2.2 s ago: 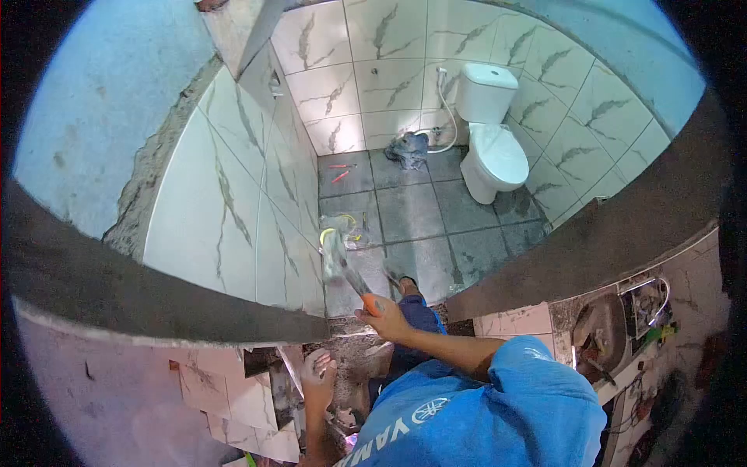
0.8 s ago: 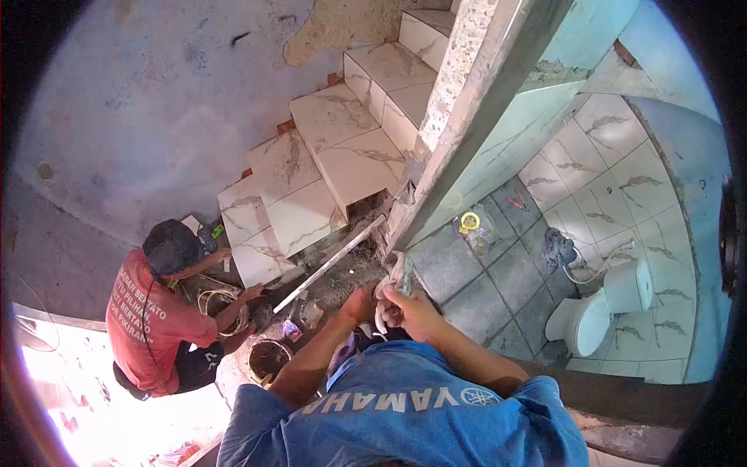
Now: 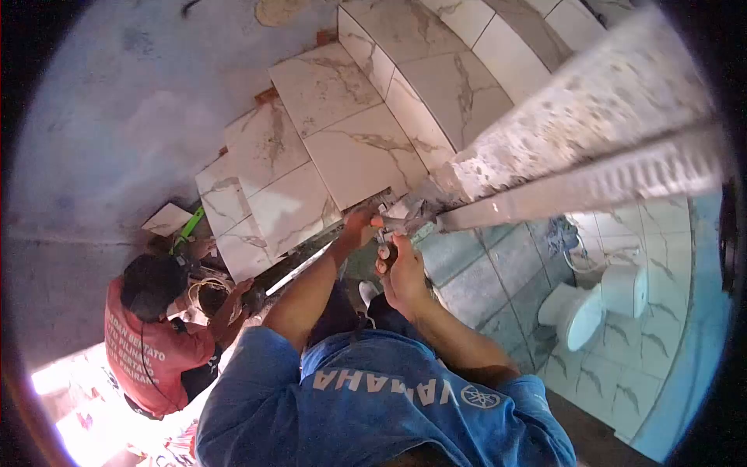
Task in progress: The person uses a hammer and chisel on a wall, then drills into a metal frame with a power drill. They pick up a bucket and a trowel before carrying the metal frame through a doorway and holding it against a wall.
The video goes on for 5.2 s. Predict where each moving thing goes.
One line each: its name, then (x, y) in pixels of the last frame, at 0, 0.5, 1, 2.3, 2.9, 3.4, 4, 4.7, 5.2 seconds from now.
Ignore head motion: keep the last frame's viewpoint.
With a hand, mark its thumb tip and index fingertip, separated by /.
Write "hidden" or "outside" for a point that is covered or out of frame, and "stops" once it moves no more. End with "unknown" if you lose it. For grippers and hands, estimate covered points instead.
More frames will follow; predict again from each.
left hand: (381, 229)/(381, 215) (393, 236)/(390, 234) (384, 231)/(385, 225) (365, 251)/(366, 242) (377, 245)/(378, 236) (373, 232)/(377, 228) (368, 247)/(368, 243) (354, 268)/(355, 257) (376, 250)/(374, 239)
right hand: (396, 235)/(388, 244) (391, 205)/(386, 222) (407, 198)/(394, 211) (436, 190)/(415, 201) (423, 201)/(406, 215) (419, 197)/(401, 213) (433, 190)/(414, 202) (443, 190)/(421, 204) (401, 219)/(387, 243)

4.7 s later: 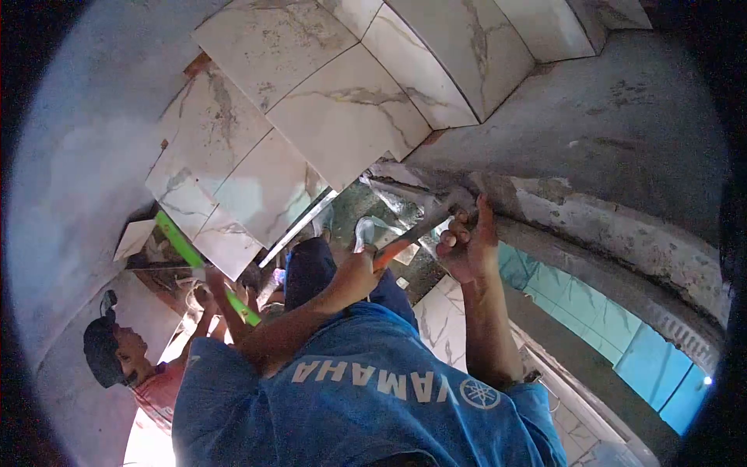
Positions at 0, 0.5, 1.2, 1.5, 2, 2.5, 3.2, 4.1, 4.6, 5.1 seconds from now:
claw hammer with orange grip: (414, 233) (409, 224) (473, 236) hidden hidden hidden hidden hidden outside outside
long metal frame bar with brackets: (572, 259) (572, 259) (572, 259) (572, 259) (572, 259) (572, 259) (572, 259) (592, 189) (561, 207) (575, 192)
left hand: (380, 274)/(376, 258) (391, 236)/(384, 221) (468, 282)/(448, 256) (622, 439)/(629, 414) unknown
right hand: (488, 198)/(463, 217) (448, 246)/(428, 265) (491, 336)/(492, 324) (504, 331)/(501, 329) (504, 323)/(501, 321) (519, 325)/(518, 322) (638, 444)/(647, 425) (656, 371)/(678, 356) (651, 383)/(667, 374) (657, 366)/(671, 358)

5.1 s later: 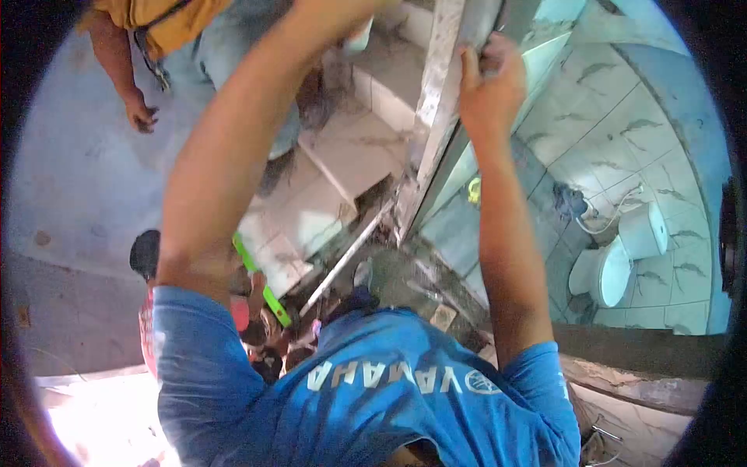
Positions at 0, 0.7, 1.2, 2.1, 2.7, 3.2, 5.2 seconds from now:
claw hammer with orange grip: (356, 35) (270, 34) (312, 216) (358, 279) (375, 257) (383, 237) (380, 245)
long metal frame bar with brackets: (453, 99) (437, 43) (434, 63) (420, 215) stops
left hand: outside (323, 91)/(286, 60) (342, 245)/(321, 231) (340, 291)/(340, 279) (359, 268)/(360, 269) (364, 243)/(365, 241) (380, 256)/(376, 246)
right hand: (467, 49)/(491, 42) (473, 58)/(501, 43) (456, 129)/(474, 109) (389, 254)/(388, 261) (385, 244)/(388, 245) (393, 231)/(391, 233) (389, 239)/(390, 240)

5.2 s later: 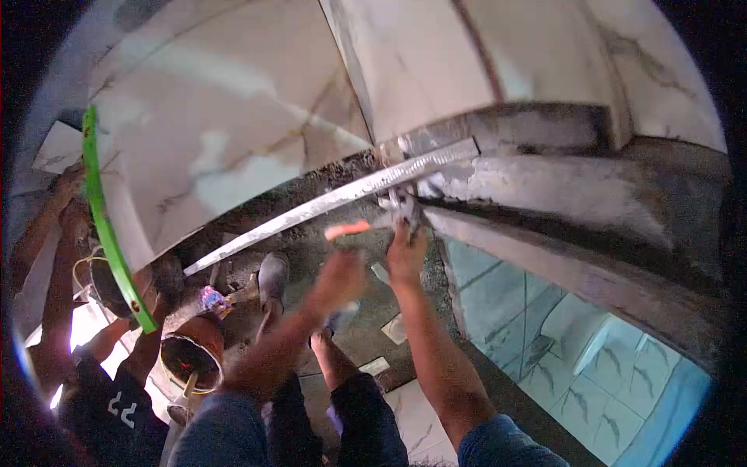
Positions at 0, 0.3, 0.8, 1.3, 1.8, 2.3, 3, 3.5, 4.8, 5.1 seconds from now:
claw hammer with orange grip: (373, 223) (413, 305) (478, 444) outside outside outside outside outside outside outside
long metal frame bar with brackets: (560, 259) (610, 232) hidden hidden hidden hidden hidden hidden hidden hidden
left hand: (374, 260)/(370, 230) (576, 304)/(605, 203) (619, 380)/(631, 330) unknown
right hand: (403, 222)/(400, 218) (392, 294)/(399, 281) (474, 429)/(486, 412) outside outside outside outside outside unknown

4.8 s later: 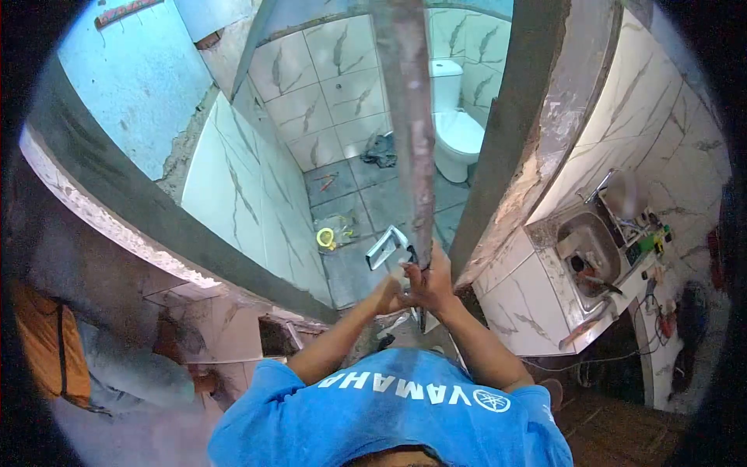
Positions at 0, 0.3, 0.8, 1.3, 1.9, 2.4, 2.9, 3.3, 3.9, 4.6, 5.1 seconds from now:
long metal frame bar with brackets: (417, 163) (467, 187) (532, 238) (576, 231) (621, 259) (639, 306) (651, 355) (659, 368) (678, 350) (711, 321) (711, 329)
left hand: (421, 297)/(413, 261) (413, 282)/(407, 219) (470, 333)/(476, 295) (554, 344)/(584, 300) (606, 354)/(613, 341) (617, 367)/(623, 354) (632, 389)/(633, 381) (644, 398)/(642, 391) (667, 374)/(667, 371) unknown
right hand: (398, 264)/(415, 234) (424, 258)/(435, 237) (482, 305)/(495, 278) (521, 340)/(538, 305) (562, 374)/(575, 339) (543, 382)/(584, 354) (557, 428)/(567, 433) (483, 465)/outside (599, 452)/(600, 456) (625, 461)/(625, 461) unknown

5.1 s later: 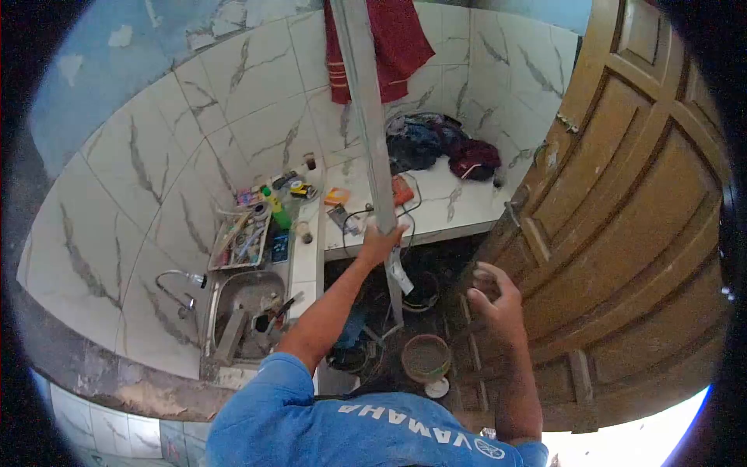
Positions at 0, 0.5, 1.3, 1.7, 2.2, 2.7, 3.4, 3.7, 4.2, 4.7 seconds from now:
long metal frame bar with brackets: (376, 163) (391, 173) (319, 154) (319, 152) (312, 115) (297, 84) (358, 87) (370, 89) (408, 108) (427, 94)
red corded power drill: (402, 191) (402, 191) (399, 187) (404, 193) (465, 187) (538, 196) (514, 188) (512, 208) (568, 217) (593, 213)
left hand: (405, 228)/(397, 234) (403, 249)/(394, 244) (345, 160)/(340, 163) (343, 161)/(339, 160) (347, 168)/(348, 156) (284, 50)/(315, 35) (365, 74)/(391, 41) (384, 79)/(406, 44) (441, 105)/(447, 61) (468, 111)/(465, 75)
right hand: (469, 292)/(482, 266) (374, 203)/(390, 186) (397, 188)/(398, 199) (403, 195)/(402, 198) (460, 186)/(453, 188) (519, 215)/(516, 199) (538, 288)/(494, 197) (524, 327)/(484, 234) (571, 341)/(571, 250) (597, 324)/(599, 251)

